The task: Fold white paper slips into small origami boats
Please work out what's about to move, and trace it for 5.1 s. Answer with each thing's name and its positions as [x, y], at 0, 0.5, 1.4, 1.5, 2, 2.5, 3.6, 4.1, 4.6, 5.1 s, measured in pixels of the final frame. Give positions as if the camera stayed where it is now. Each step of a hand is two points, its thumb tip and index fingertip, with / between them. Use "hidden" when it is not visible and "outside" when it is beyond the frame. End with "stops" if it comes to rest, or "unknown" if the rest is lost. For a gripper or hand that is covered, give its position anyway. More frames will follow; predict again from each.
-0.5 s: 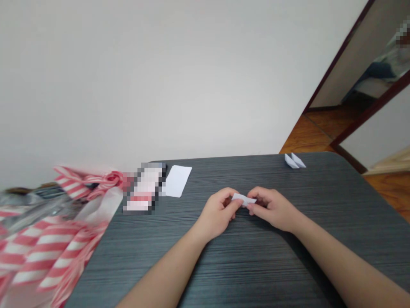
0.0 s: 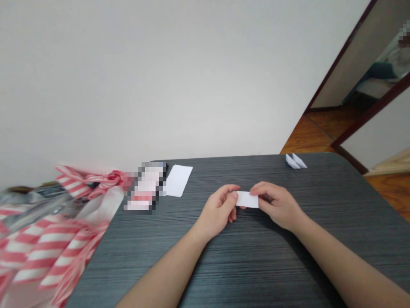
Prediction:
left hand: [239, 192]/[242, 193] [242, 197]/[240, 200] [246, 201]/[246, 208] [247, 204]/[247, 207] [245, 203]/[248, 208] [246, 204]/[248, 211] [244, 203]/[247, 211] [245, 204]/[247, 211] [245, 205]/[242, 218] [244, 202]/[242, 216]
right hand: [254, 199]/[251, 200] [250, 208]/[246, 206] [250, 201]/[251, 201] [250, 200]/[251, 200] [249, 200]/[248, 206] [249, 201]/[251, 210] [250, 202]/[250, 211] [251, 201]/[253, 209] [249, 206]/[254, 214] [250, 201]/[255, 211]

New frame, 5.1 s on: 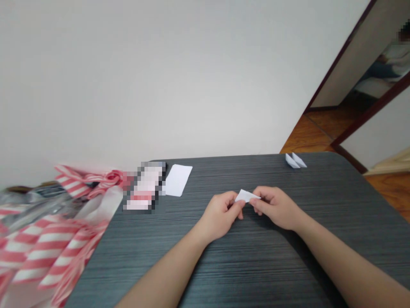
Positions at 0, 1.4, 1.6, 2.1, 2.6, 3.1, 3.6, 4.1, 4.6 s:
folded white paper slip: [247, 197] [244, 203] [244, 203] [248, 205] [248, 202] [246, 201] [245, 201] [248, 205] [252, 210]
left hand: [244, 202]/[242, 216] [244, 203]/[242, 217] [244, 203]/[242, 217] [246, 204]/[247, 221] [252, 214]/[253, 209] [250, 212]/[251, 200] [249, 211]/[245, 202] [246, 204]/[244, 209] [247, 205]/[245, 215]
right hand: [250, 201]/[255, 211] [251, 202]/[254, 212] [250, 202]/[254, 212] [251, 200]/[249, 206] [250, 201]/[247, 192] [250, 198]/[247, 199] [250, 199]/[253, 201] [249, 202]/[253, 203] [248, 202]/[252, 209]

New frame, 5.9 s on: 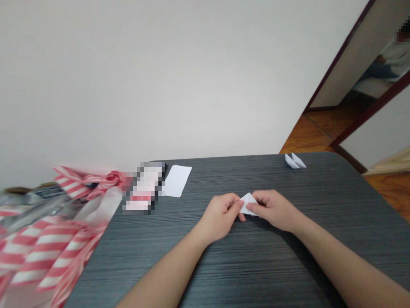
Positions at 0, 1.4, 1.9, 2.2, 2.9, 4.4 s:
right hand: [247, 206]/[253, 214] [248, 213]/[257, 223] [248, 216]/[250, 211] [249, 211]/[250, 216] [250, 204]/[250, 203] [250, 203]/[251, 214]

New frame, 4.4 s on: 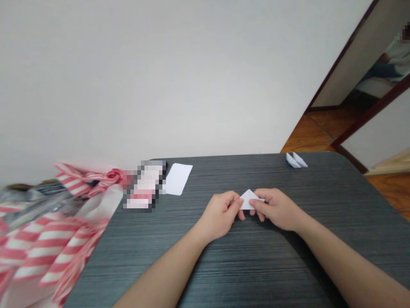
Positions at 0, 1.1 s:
left hand: [243, 200]/[243, 215] [238, 194]/[237, 208]

